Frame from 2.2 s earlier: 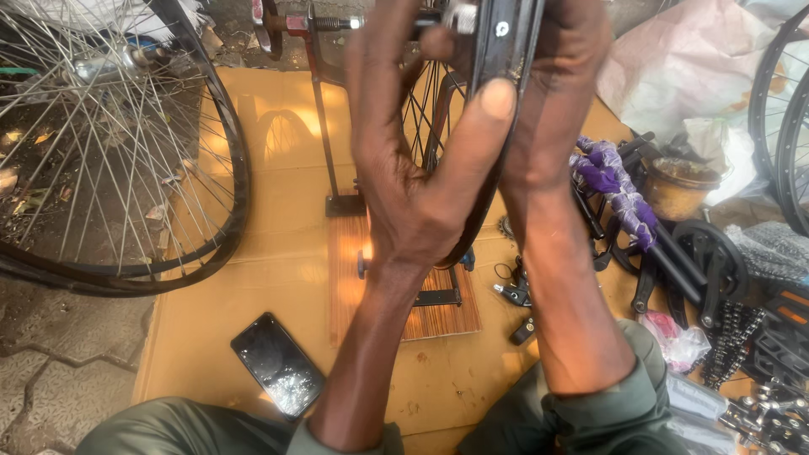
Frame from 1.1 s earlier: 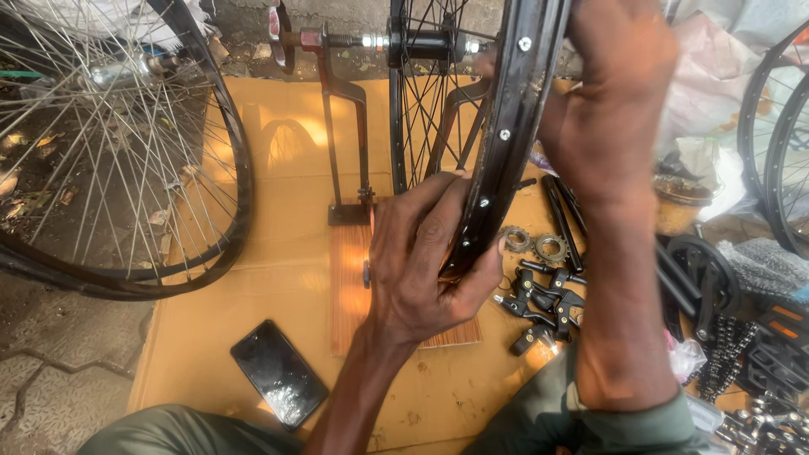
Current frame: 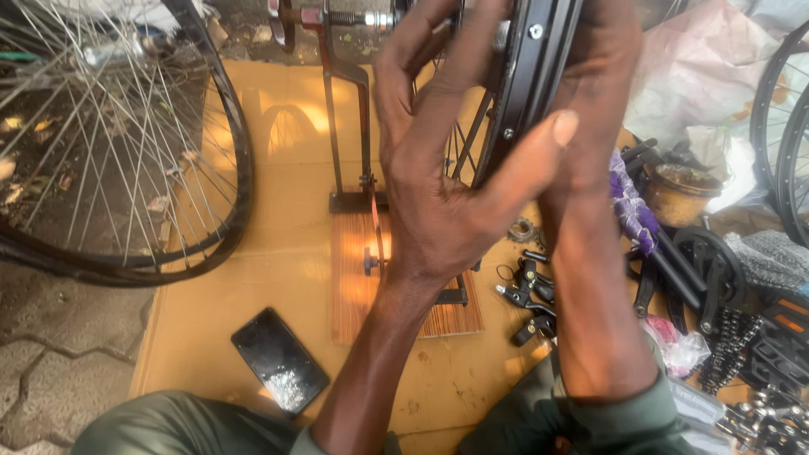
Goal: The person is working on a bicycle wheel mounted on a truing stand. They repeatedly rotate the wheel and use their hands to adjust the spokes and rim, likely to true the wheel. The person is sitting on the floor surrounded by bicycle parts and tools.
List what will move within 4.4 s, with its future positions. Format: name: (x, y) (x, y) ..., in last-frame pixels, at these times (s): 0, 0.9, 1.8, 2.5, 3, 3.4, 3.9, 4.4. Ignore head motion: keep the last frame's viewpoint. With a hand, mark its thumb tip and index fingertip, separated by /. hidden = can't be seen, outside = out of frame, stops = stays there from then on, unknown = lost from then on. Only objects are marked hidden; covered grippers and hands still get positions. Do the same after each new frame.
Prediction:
black spoked bicycle wheel: (496, 107) (475, 128) (491, 114) (487, 125) (493, 109) (486, 111) (481, 133) (478, 126)
round silver spoke wrench: (501, 35) (564, 51) hidden hidden (475, 69) (483, 43) (482, 70) (572, 38)
left hand: (547, 143)/(483, 37) (501, 253)/(447, 171) (530, 152)/(486, 48) (541, 113)/outside (556, 156)/(437, 28) (529, 139)/(456, 22) (476, 1)/(494, 66) (507, 265)/(429, 181)
right hand: (539, 29)/(530, 7) (523, 88)/(570, 56) (532, 51)/(530, 13) (543, 51)/(576, 6) (511, 57)/(491, 29) (476, 70)/(522, 21) (480, 100)/(519, 100) (543, 63)/(561, 56)

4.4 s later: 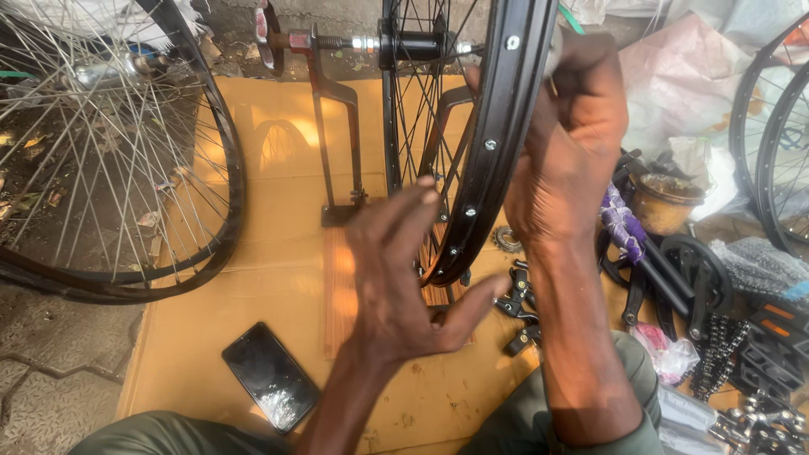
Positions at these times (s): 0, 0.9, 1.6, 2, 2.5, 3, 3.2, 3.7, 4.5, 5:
black spoked bicycle wheel: (465, 139) (474, 111) (476, 134) (472, 146) (468, 166) (404, 182) (408, 181) (415, 187) (440, 195) (448, 200)
round silver spoke wrench: (552, 54) (465, 55) hidden hidden (508, 137) (490, 281) (487, 283) (480, 287) stops
left hand: (497, 274)/(418, 193) (543, 195)/(410, 106) (473, 153)/(410, 58) (465, 15)/(488, 90) (436, 212)/(448, 149) (331, 227)/(362, 218) (354, 232)/(368, 211) (402, 258)/(390, 226) (383, 251)/(397, 236) (387, 236)/(401, 243)
right hand: (525, 79)/(543, 72) (511, 84)/(468, 37) (453, 60)/(494, 44) (478, 109)/(504, 103) (487, 157)/(506, 149) (482, 297)/(497, 288) (476, 297)/(493, 291) (466, 300)/(483, 293) (464, 300)/(478, 293) (463, 300)/(472, 293)

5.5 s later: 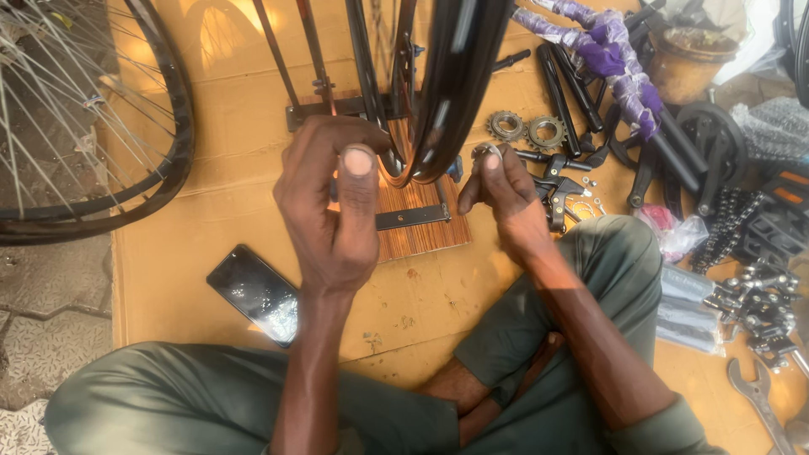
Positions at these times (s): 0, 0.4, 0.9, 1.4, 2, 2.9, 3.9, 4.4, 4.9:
black spoked bicycle wheel: (427, 86) (403, 84) (385, 78) (371, 76) (356, 83) (375, 83) (369, 77) (355, 67) (332, 62)
round silver spoke wrench: (487, 153) (501, 161) (493, 177) (481, 180) (475, 183) (469, 183) (464, 185) (481, 166) (468, 150)
left hand: (363, 148)/(380, 155) (347, 153)/(365, 156) (385, 174)/(371, 168) (406, 179)/(372, 174) (400, 210)/(375, 178) (338, 172)/(344, 151) (400, 187)/(370, 168) (391, 190)/(384, 180) (402, 200)/(376, 175)
right hand: (489, 154)/(470, 164) (496, 165)/(485, 185) (485, 171)/(475, 184) (472, 176)/(464, 190) (466, 177)/(459, 195) (459, 179)/(452, 195) (459, 187)/(451, 200) (466, 178)/(467, 170) (457, 180)/(514, 114)

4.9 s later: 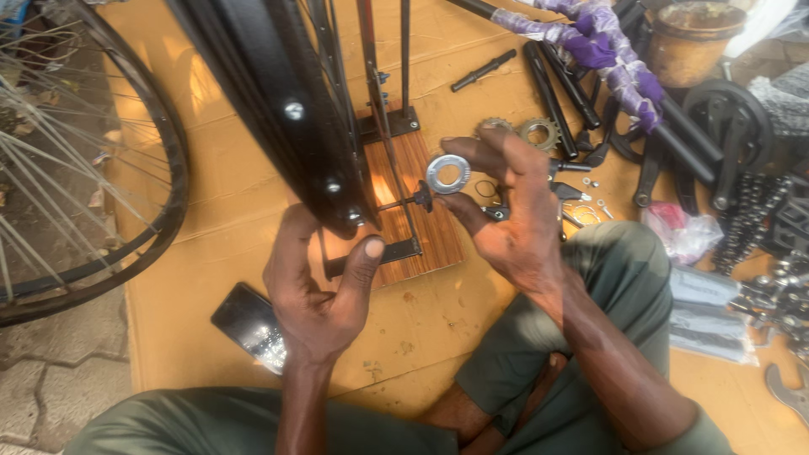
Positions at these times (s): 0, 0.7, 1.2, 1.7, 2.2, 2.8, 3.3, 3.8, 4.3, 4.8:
black spoked bicycle wheel: (291, 111) (306, 108) (344, 70) (339, 40) (372, 48) (365, 46) (373, 29) (360, 60) (350, 46) (342, 22)
round silver spoke wrench: (447, 173) (433, 173) hidden hidden hidden (444, 25) outside outside hidden hidden
left hand: (377, 236)/(350, 213) (370, 228)/(354, 210) (347, 96)/(270, 32) outside outside (442, 175)/(340, 98) (430, 79)/outside outside (385, 175)/(305, 99) (460, 104)/outside
right hand: (441, 202)/(488, 134) (422, 207)/(437, 146) (365, 58)/(346, 21) outside outside (397, 42)/outside outside outside outside (378, 33)/outside

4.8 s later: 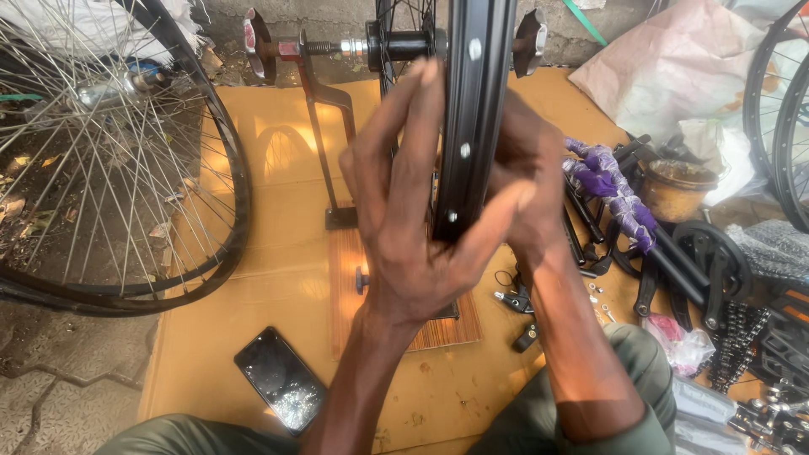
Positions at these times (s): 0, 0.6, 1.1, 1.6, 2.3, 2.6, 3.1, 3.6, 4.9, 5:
black spoked bicycle wheel: (455, 126) (463, 120) (466, 132) (463, 125) (476, 120) (500, 112) (483, 122) (469, 125) stops
left hand: (521, 192)/(427, 87) (519, 153)/(447, 53) (488, 119)/(433, 40) (525, 162)/(436, 55) (529, 150)/(468, 59) (564, 134)/(501, 48) (542, 140)/(475, 59) (524, 178)/(435, 61) (531, 127)/(477, 52) (530, 130)/(482, 56)
right hand: (459, 136)/(458, 97) (476, 108)/(476, 40) (482, 68)/(505, 23) (455, 80)/(474, 31) (490, 87)/(519, 30) (547, 43)/outside (502, 76)/outside (466, 115)/(469, 93) (486, 94)/(496, 70) (484, 101)/(497, 78)

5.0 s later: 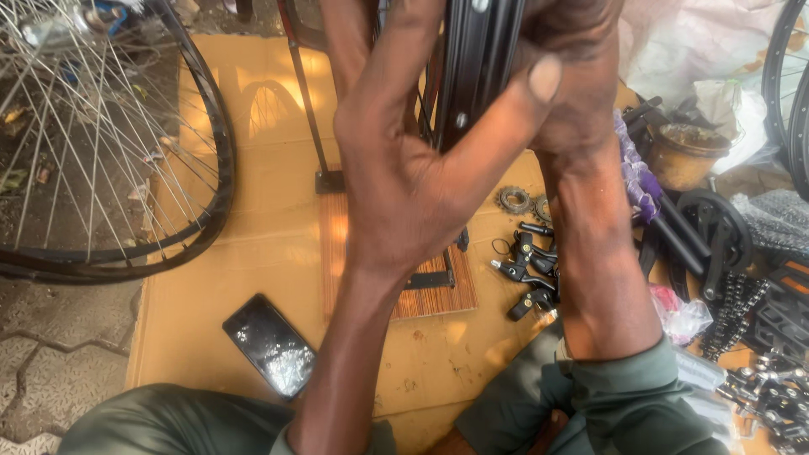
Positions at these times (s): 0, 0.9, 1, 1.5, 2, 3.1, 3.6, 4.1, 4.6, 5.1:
black spoked bicycle wheel: (468, 82) (406, 144) (409, 145) (415, 147) (409, 149) (397, 139) (403, 136) (411, 125) (440, 104) (458, 88)
round silver spoke wrench: hidden (484, 224) (481, 226) (475, 235) (473, 238) (466, 244) (481, 227) (470, 196) (425, 84) outside
left hand: (543, 82)/outside (336, 190)/(364, 184) (364, 199)/(372, 180) (410, 222)/(382, 207) (428, 233)/(392, 241) (407, 236)/(392, 237) (394, 262)/(393, 222) (417, 240)/(401, 214) (447, 168)/(405, 111) (477, 73)/outside
right hand: (490, 51)/(506, 23) (480, 237)/(487, 232) (477, 237)/(484, 234) (470, 247)/(477, 246) (468, 248)/(477, 249) (463, 257)/(474, 253) (473, 245)/(484, 215) (455, 228)/(484, 175) (451, 139)/(453, 73) (476, 5)/outside

